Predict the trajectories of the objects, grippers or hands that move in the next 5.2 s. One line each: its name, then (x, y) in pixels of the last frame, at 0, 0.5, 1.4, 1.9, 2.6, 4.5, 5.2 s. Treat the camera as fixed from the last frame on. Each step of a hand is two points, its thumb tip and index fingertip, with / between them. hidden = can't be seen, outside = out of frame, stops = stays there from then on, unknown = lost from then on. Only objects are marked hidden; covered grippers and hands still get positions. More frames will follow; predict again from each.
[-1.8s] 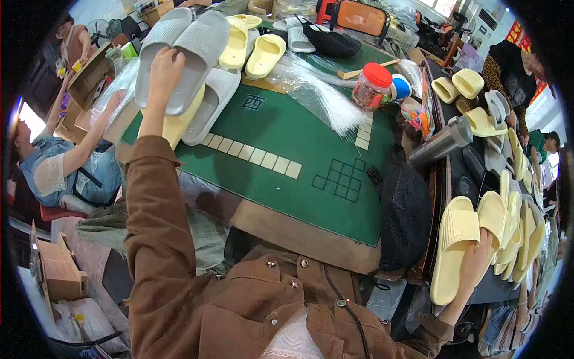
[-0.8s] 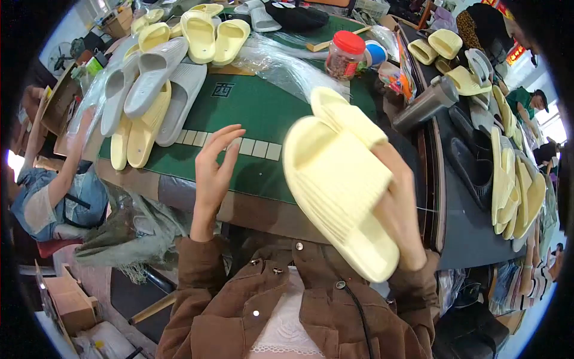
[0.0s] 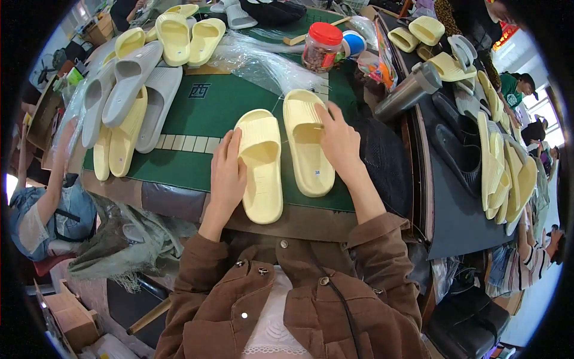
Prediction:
yellow left-foot slipper: (260, 166) (277, 189) (278, 194) stops
yellow right-foot slipper: (309, 144) (321, 186) (322, 193) stops
thin clear plastic fastener: hidden (298, 127) (293, 121) (295, 121) (290, 117) (297, 118) (308, 119)
left hand: (237, 161)/(237, 131) (256, 183)/(256, 154) (288, 123)/(291, 114) (289, 125)/(291, 121) (287, 118)/(289, 118) (291, 122)/(295, 115) (290, 132)/(295, 128)
right hand: (325, 129)/(322, 106) (338, 176)/(338, 156) (298, 123)/(300, 121) (297, 125)/(302, 124) (296, 125)/(299, 122) (300, 120)/(301, 118) (319, 111)/(320, 112)

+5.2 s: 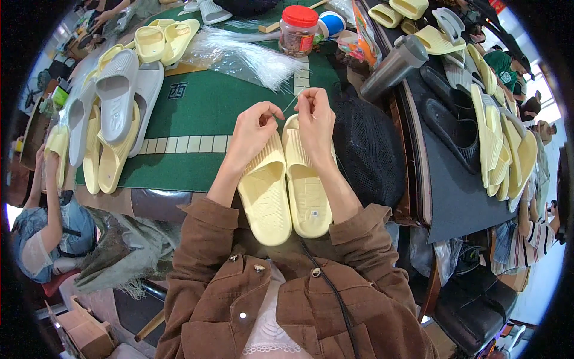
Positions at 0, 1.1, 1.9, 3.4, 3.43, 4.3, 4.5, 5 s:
thin clear plastic fastener: (289, 106) (283, 107) (280, 115) stops
long clear plastic strand: hidden hidden (292, 88) (379, 198) (377, 204) hidden hidden hidden
left hand: (273, 121)/(277, 116) (269, 118)/(273, 115) (258, 112)/(266, 100) (247, 187)/(255, 178) (249, 191)/(258, 183) (280, 211)/(269, 175) (293, 213)/(268, 163) (299, 202)/(276, 159)
right hand: (300, 96)/(302, 97) (293, 98)/(296, 93) (306, 87)/(302, 82) (419, 191)/(422, 182) (416, 185)/(420, 175) (309, 192)/(308, 176) (300, 189)/(301, 169) (297, 175)/(301, 162)

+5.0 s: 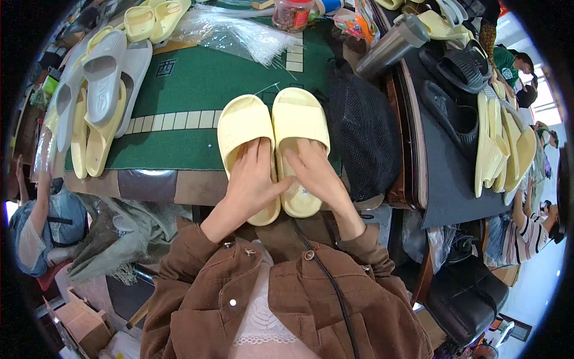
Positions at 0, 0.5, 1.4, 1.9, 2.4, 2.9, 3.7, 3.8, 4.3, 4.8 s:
thin clear plastic fastener: (267, 89) (267, 89) (267, 89) (260, 87) (253, 85) (274, 77) stops
left hand: (289, 180)/(266, 136) (287, 157)/(264, 143) (289, 154)/(269, 149) (291, 153)/(270, 147) (265, 134)/(259, 124) (269, 80)/(272, 75) (264, 76)/(263, 76) (263, 75)/(262, 75) (263, 76)/(261, 75) (268, 79)/(268, 81)
right hand: (287, 152)/(292, 139) (288, 161)/(295, 146) (311, 87)/(308, 82) (250, 95)/(253, 94) (264, 82)/(262, 80) (276, 81)/(276, 77) (281, 80)/(283, 66) (279, 81)/(279, 72) stops

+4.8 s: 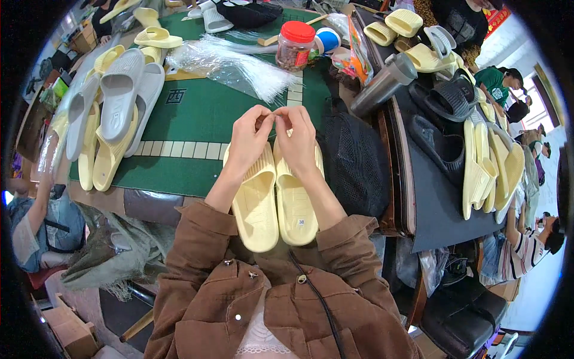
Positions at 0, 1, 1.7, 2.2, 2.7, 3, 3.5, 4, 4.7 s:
left hand: (271, 117)/(270, 117) (271, 118)/(271, 117) (270, 118)/(268, 117) (268, 115)/(268, 114) (269, 116)/(268, 113) (261, 111)/(261, 109) (267, 116)/(266, 117) (272, 122)/(272, 120) (271, 124)/(272, 120)

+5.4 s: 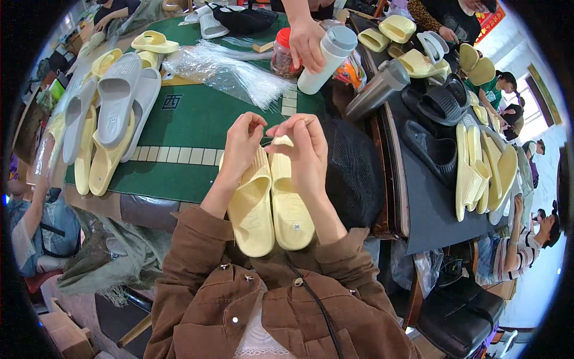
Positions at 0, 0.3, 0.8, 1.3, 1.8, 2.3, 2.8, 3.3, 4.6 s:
yellow left-foot slipper: hidden hidden (468, 173) (468, 173) (468, 173) (463, 170) (477, 169) (495, 170) (465, 169)
yellow right-foot slipper: hidden hidden (479, 164) (479, 164) (479, 164) (473, 155) (490, 157) (505, 165) (471, 198)
long clear plastic strand: (274, 136) (313, 134) (395, 152) hidden hidden hidden hidden hidden hidden
left hand: (259, 127)/(261, 125) (259, 124)/(261, 123) (261, 125)/(262, 125) (266, 127)/(267, 125) (266, 127)/(268, 127) (266, 129)/(268, 129) (277, 163)/(282, 155) (269, 225)/(279, 195) (279, 216)/(279, 189)
right hand: (302, 121)/(287, 125) (342, 145)/(321, 150) (439, 282)/(435, 274) (473, 305)/(468, 292) (478, 170)/(483, 169) (460, 165)/(470, 172) (482, 172)/(482, 185) (490, 186)/(487, 200) (459, 162)/(463, 169)

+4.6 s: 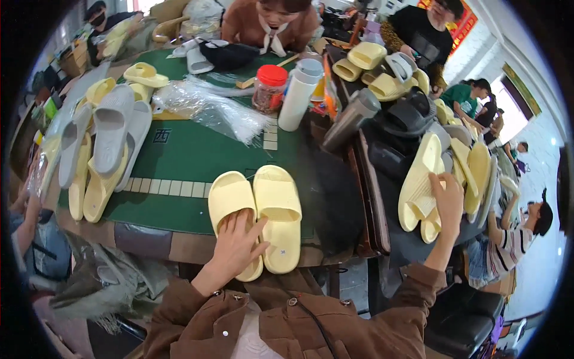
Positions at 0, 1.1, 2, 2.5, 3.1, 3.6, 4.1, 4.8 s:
yellow left-foot slipper: (235, 223) (213, 205) (182, 191) (82, 127) (68, 136) stops
yellow right-foot slipper: (278, 218) (257, 216) (227, 197) (121, 111) (95, 112) stops
yellow left-foot slipper: (418, 182) (404, 228) (412, 250) (418, 243) (416, 237) (340, 242) (235, 212) (214, 220)
yellow right-foot slipper: (434, 206) (440, 192) (428, 206) (431, 199) (431, 200) (370, 183) (269, 177) (262, 205)
left hand: (266, 245)/(264, 219) (256, 223)/(247, 208) (208, 204)/(210, 189) (102, 128)/(102, 119) (80, 123)/(80, 112) (135, 163)/(136, 144) (171, 194)/(170, 174) (197, 210)/(194, 179)
right hand: (433, 176)/(439, 182) (442, 204)/(448, 206) (451, 223)/(447, 213) (442, 217)/(446, 213) (443, 220)/(443, 210) (366, 216)/(371, 196) (264, 193)/(266, 187) (278, 197)/(280, 174)

